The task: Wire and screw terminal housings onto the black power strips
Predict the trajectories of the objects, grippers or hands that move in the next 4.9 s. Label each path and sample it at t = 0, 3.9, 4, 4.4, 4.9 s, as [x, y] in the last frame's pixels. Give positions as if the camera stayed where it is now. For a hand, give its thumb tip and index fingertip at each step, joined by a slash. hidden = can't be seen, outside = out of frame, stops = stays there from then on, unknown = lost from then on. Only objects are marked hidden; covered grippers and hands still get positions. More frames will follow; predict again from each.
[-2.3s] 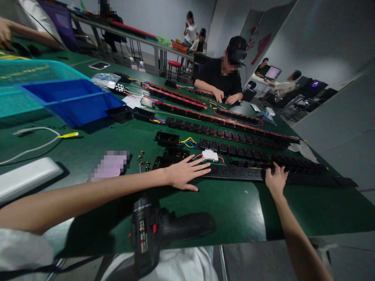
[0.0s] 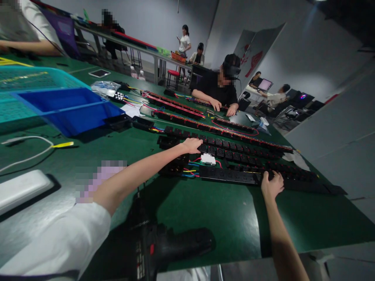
black strip of square sockets with wired terminal housing: hidden [240, 197] [238, 205] [260, 208] [263, 207]
right hand: [265, 173]/[273, 171] [282, 204]/[297, 195] [261, 204]/[273, 189] [229, 205]/[233, 186] [228, 203]/[232, 186]

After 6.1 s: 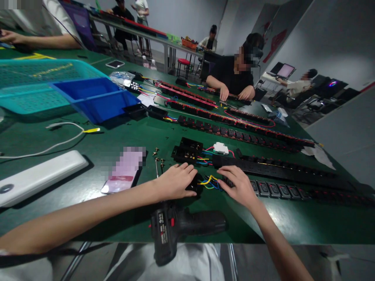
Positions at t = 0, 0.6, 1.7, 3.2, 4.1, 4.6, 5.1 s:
black strip of square sockets with wired terminal housing: [274, 190] [262, 187] [261, 186] [254, 185] [262, 186] stops
left hand: [195, 193]/[195, 176] [193, 191]/[195, 177] [186, 191]/[190, 178] [182, 190]/[184, 179] [171, 148]/[171, 145] [155, 156]/[161, 154] [159, 155]/[162, 158]
right hand: [220, 181]/[218, 173] [201, 183]/[200, 185] [198, 188]/[200, 186] [200, 185]/[198, 184] [209, 172]/[208, 171] stops

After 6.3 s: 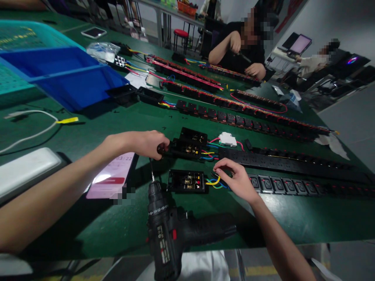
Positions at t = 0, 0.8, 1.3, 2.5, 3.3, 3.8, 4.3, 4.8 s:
small brass screw: hidden hidden hidden [162, 145] [163, 152] [195, 169] [204, 189] [192, 175]
left hand: [160, 156]/[165, 153] [157, 159]/[163, 154] [158, 152]/[164, 153] [162, 149]/[164, 151] [163, 155]/[160, 152] [194, 173]/[196, 168] [207, 195]/[210, 186] [194, 181]/[199, 173]
right hand: [216, 170]/[215, 170] [216, 170]/[214, 171] [215, 170]/[214, 171] [216, 171]/[214, 172] [216, 173]/[213, 174] [208, 187]/[203, 175] [208, 193]/[202, 186] [199, 223]/[193, 202]

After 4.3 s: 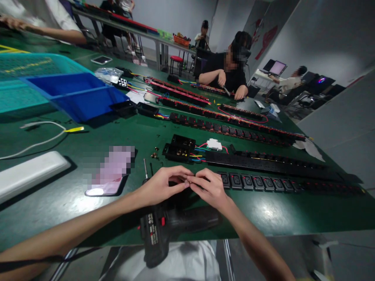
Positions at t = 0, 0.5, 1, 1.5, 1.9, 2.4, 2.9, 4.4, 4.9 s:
black cordless drill: [168, 221] [168, 221] [167, 223] [206, 251] [215, 208] [224, 165] [220, 164] [210, 165] [212, 165]
small brass screw: [189, 180] [179, 169] [178, 168] [169, 153] [183, 171] [183, 170] [176, 169] stops
left hand: [190, 185]/[194, 178] [180, 173]/[185, 168] [177, 170]/[179, 167] [169, 156]/[170, 153] [181, 173]/[184, 171] [181, 172]/[183, 170] [174, 173]/[178, 169] [177, 171]/[178, 168] [176, 170]/[178, 167]
right hand: [193, 184]/[187, 178] [183, 208]/[178, 191] [172, 230]/[169, 199] [212, 274]/[206, 246] unknown

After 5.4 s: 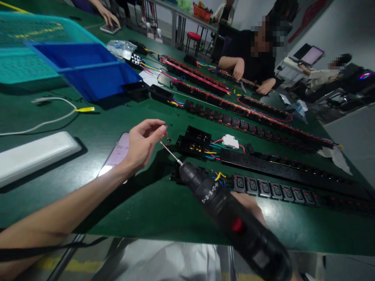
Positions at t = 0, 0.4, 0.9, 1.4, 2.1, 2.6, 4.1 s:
black cordless drill: [234, 219] [190, 234] [179, 217] [172, 212] stops
small brass screw: [165, 126] [182, 149] [189, 168] [188, 169] [189, 171] [198, 171] [196, 174]
left hand: [167, 128]/[164, 124] [184, 152]/[182, 146] [189, 171]/[190, 168] [188, 172]/[188, 171] [189, 173]/[190, 171] [197, 174]/[204, 170] [198, 175]/[196, 177]
right hand: [225, 216]/[225, 215] [204, 237]/[192, 212] [190, 217]/[181, 196] [179, 218]/[175, 191] [209, 186]/[209, 182] [210, 182]/[209, 184] [209, 180]/[210, 181]

